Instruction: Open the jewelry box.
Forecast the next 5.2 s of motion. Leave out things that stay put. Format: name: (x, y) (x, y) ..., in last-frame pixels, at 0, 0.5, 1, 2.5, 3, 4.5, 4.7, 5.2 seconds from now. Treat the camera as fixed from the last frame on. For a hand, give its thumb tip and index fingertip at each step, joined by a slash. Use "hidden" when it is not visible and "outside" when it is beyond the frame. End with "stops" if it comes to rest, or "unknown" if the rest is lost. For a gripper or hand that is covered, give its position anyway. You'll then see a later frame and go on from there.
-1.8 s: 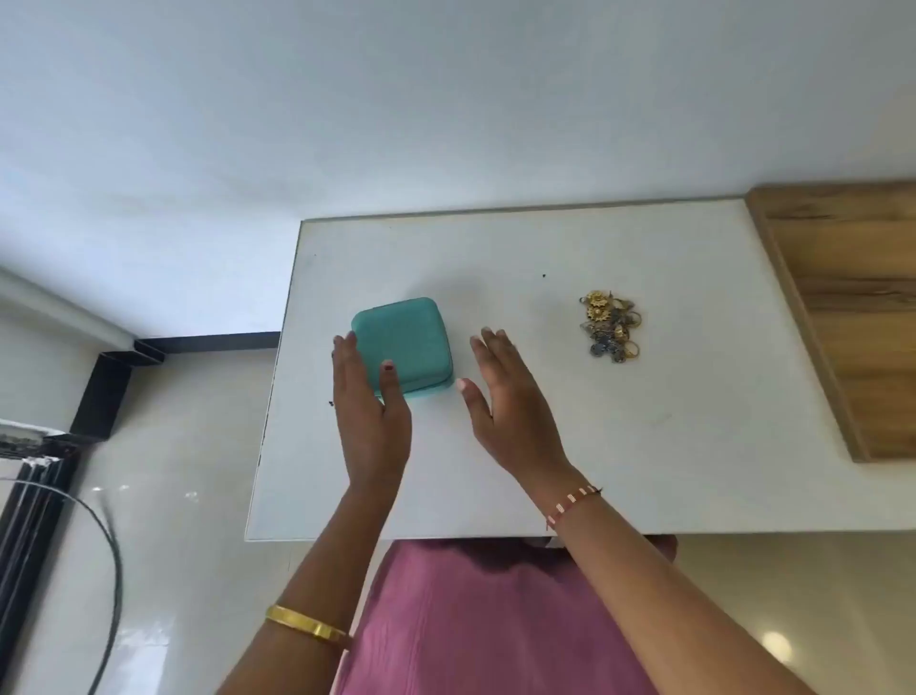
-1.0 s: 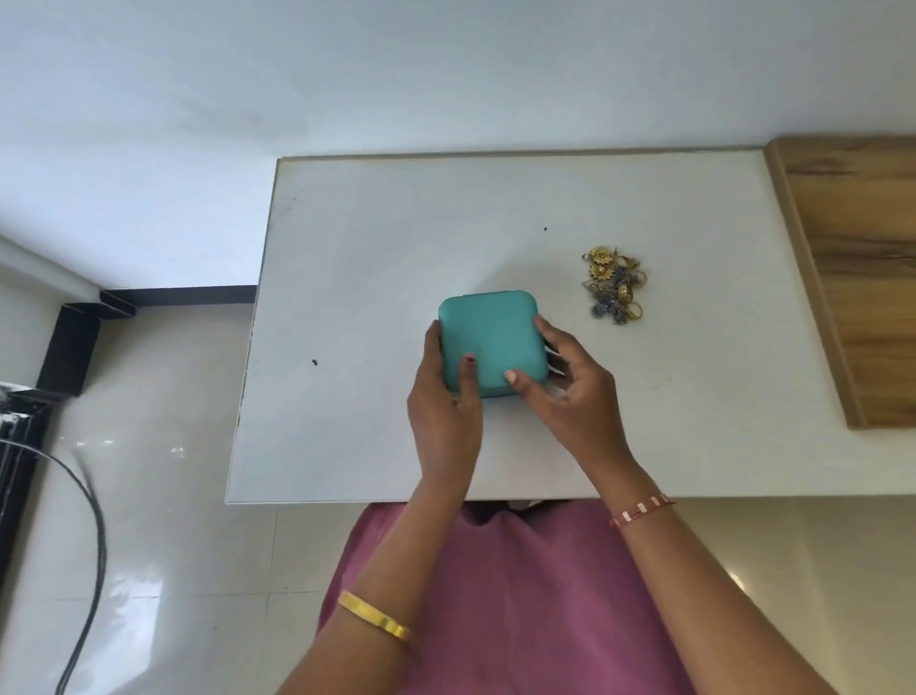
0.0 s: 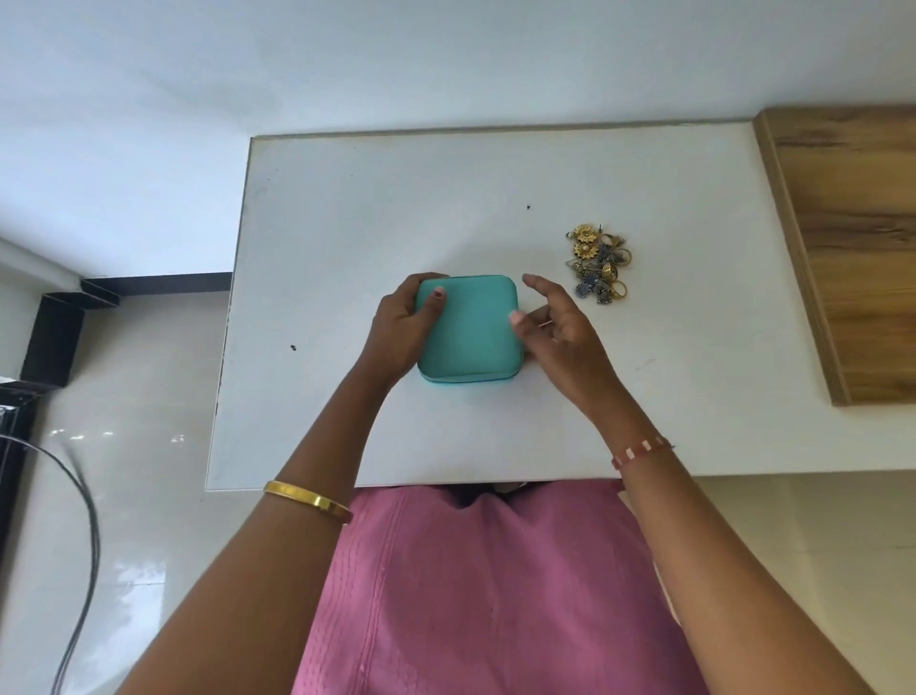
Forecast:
teal jewelry box: (469, 328) (474, 328) (472, 328) (467, 333) (466, 328) (472, 323) (475, 305) (478, 308)
left hand: (446, 285)/(453, 284) (432, 287)/(447, 281) (430, 287)/(442, 282) (499, 387)/(510, 407) (407, 378)/(406, 382) (418, 348)/(422, 311) (420, 349)/(424, 312) (425, 364)/(426, 327)
right hand: (509, 316)/(516, 277) (519, 285)/(500, 288) (545, 379)/(524, 374) (512, 342)/(497, 312) (494, 377)/(496, 316) (495, 275)/(503, 263) (509, 195)/(519, 226) (520, 197)/(530, 236)

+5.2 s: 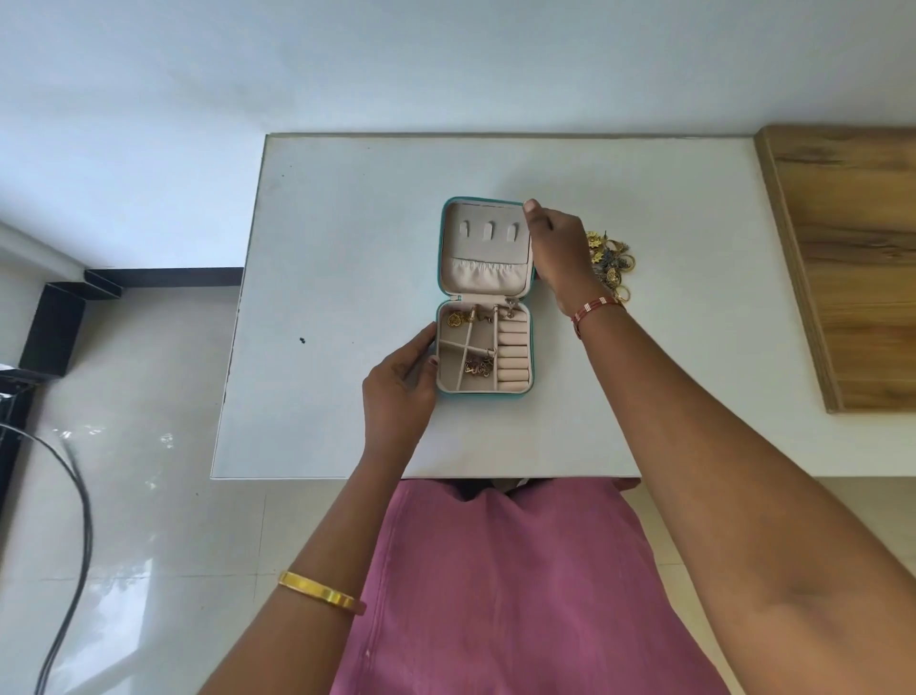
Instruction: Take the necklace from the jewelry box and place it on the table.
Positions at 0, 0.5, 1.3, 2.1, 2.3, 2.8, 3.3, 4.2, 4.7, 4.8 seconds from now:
short rose-gold bracelet chain: (485, 312) (485, 312) (494, 316) (515, 283) (522, 281) (553, 253) (550, 303) (614, 378) (606, 380) (606, 380)
left hand: (431, 361)/(432, 325) (432, 361)/(434, 325) (455, 332)/(475, 310) (477, 295)/(493, 269) (490, 282)/(498, 258) (472, 300)/(491, 305) (423, 331)/(441, 325) (566, 385)/(574, 374) (409, 358)/(429, 342) (405, 353)/(423, 336)
right hand: (528, 202)/(537, 239) (526, 208)/(524, 246) (517, 307)/(514, 287) (534, 257)/(543, 256) (537, 245)/(542, 240) (610, 211)/(615, 208) (687, 266)/(699, 268) (632, 370)/(627, 355) (471, 320)/(469, 307) (468, 312)/(467, 302)

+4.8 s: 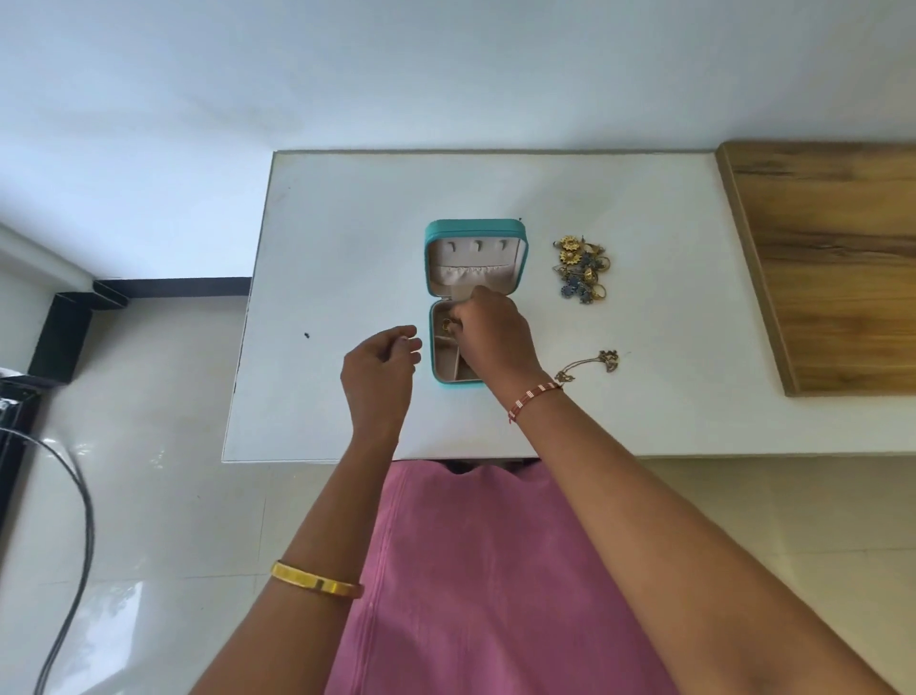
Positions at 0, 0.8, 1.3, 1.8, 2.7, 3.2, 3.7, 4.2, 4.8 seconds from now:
thin gold pendant chain: (451, 325) (464, 300) (509, 287) (563, 277) (564, 315) (572, 329) (555, 352) (530, 393) (583, 391)
left hand: (400, 343)/(416, 327) (427, 315)/(443, 294) (490, 294)/(502, 283) (484, 321)/(501, 323) (473, 346)/(477, 343) (439, 339)/(465, 357) (427, 321)/(435, 350) (483, 343)/(494, 366) (530, 398)/(529, 402)
right hand: (457, 308)/(456, 300) (466, 295)/(466, 288) (513, 269)/(508, 265) (636, 239)/(638, 237) (661, 284)/(664, 278) (639, 291)/(647, 286) (636, 311)/(643, 319) (581, 349)/(574, 344) (634, 362)/(628, 349)

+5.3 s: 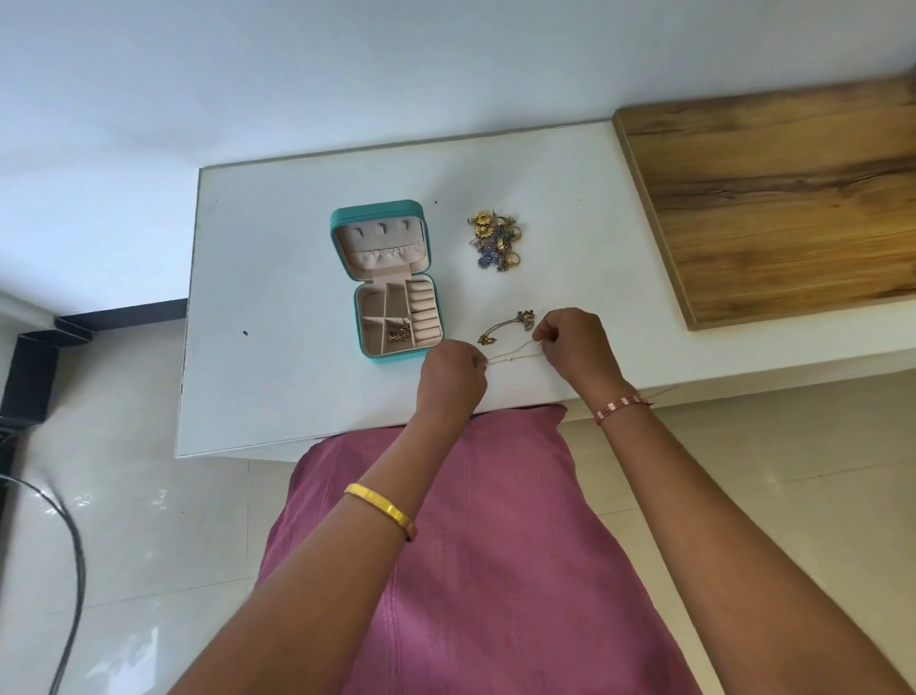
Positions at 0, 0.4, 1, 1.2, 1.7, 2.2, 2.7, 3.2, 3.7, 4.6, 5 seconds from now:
thin gold pendant chain: (512, 354) (494, 365) stops
long chain necklace: (399, 332) (399, 332) (399, 332) (397, 336) (396, 309) (420, 287) (423, 295) (416, 301) (452, 352) (462, 316) (471, 315)
left hand: (476, 358)/(479, 358) (458, 343)/(466, 335) (349, 338)/(362, 325) (353, 343)/(365, 328) (349, 335)/(365, 311) (412, 312)/(419, 292) (409, 310)/(418, 312) (379, 301)/(402, 291) (423, 322)/(444, 333) (398, 346)/(416, 344) (476, 333)/(498, 333)
right hand: (558, 340)/(537, 338) (530, 334)/(517, 331) (411, 326)/(409, 320) (427, 373)/(419, 354) (393, 301)/(390, 304) (420, 271)/(412, 268) (427, 284)/(429, 287) (422, 252)/(429, 301) (402, 277)/(419, 306) (527, 247)/(503, 254) (481, 254)/(466, 286)

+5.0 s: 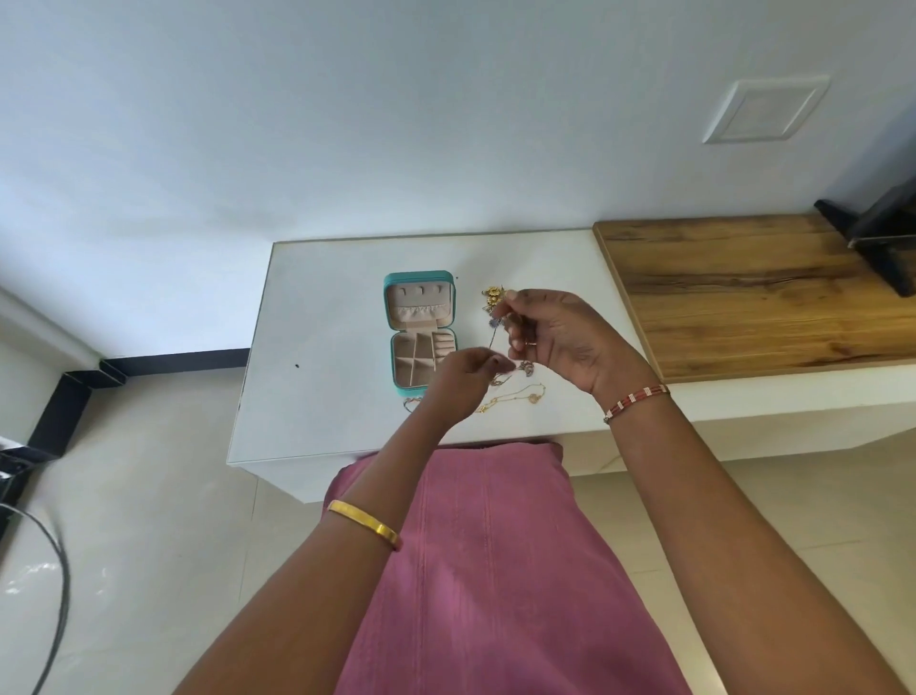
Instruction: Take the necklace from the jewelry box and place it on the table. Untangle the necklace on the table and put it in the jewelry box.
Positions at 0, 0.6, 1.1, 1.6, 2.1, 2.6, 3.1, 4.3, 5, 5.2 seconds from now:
teal jewelry box: (421, 332) (421, 332) (421, 332) (422, 325) (333, 337) (318, 340) stops
long chain necklace: (492, 341) (488, 348) (486, 368) (476, 367) (466, 366) (466, 366) (469, 365) (445, 343) (465, 342) (472, 362)
left hand: (494, 358)/(509, 361) (474, 358)/(490, 353) (471, 357)/(484, 351) (407, 375)/(423, 358) (323, 394)/(332, 376) (334, 363)/(341, 347) (445, 375)/(455, 365) (385, 290)/(390, 290) (423, 358)/(448, 353) (455, 341)/(447, 333)
right hand: (504, 295)/(494, 313) (497, 328)/(490, 333) (487, 351)/(479, 353) (456, 360)/(458, 349) (375, 368)/(370, 362) (379, 357)/(380, 344) (480, 370)/(478, 369) (457, 274)/(467, 317) (515, 253)/(492, 256) (465, 271)/(445, 289)

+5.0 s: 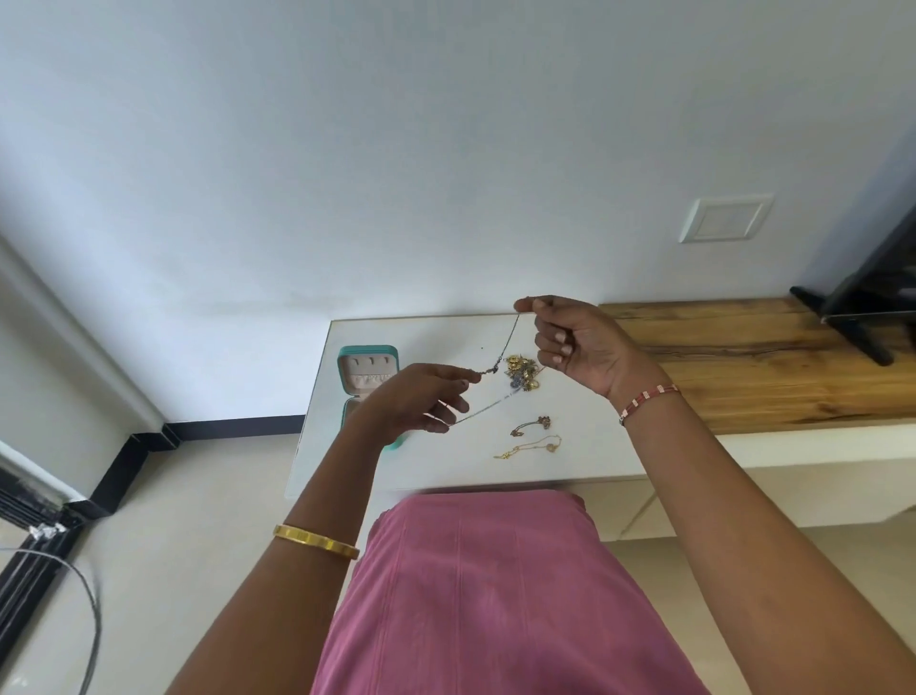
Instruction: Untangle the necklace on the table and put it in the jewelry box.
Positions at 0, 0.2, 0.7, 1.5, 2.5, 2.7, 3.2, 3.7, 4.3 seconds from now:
long chain necklace: (497, 370) (503, 379) (497, 364) (483, 384) (468, 391) (465, 396) (456, 381) (447, 375) (449, 379)
left hand: (464, 387)/(482, 384) (488, 375)/(481, 372) (440, 346)/(451, 360) (447, 431)/(454, 422) (438, 437)/(446, 438) (435, 451)/(442, 447) (435, 448)/(439, 435) (440, 431)/(440, 421) (442, 421)/(429, 415)
right hand: (532, 308)/(516, 310) (497, 319)/(482, 331) (526, 294)/(548, 317) (533, 328)/(530, 334) (494, 349)/(494, 349) (490, 352)/(489, 353) (467, 335)/(469, 335) (450, 336)/(451, 336) (456, 338)/(459, 336)

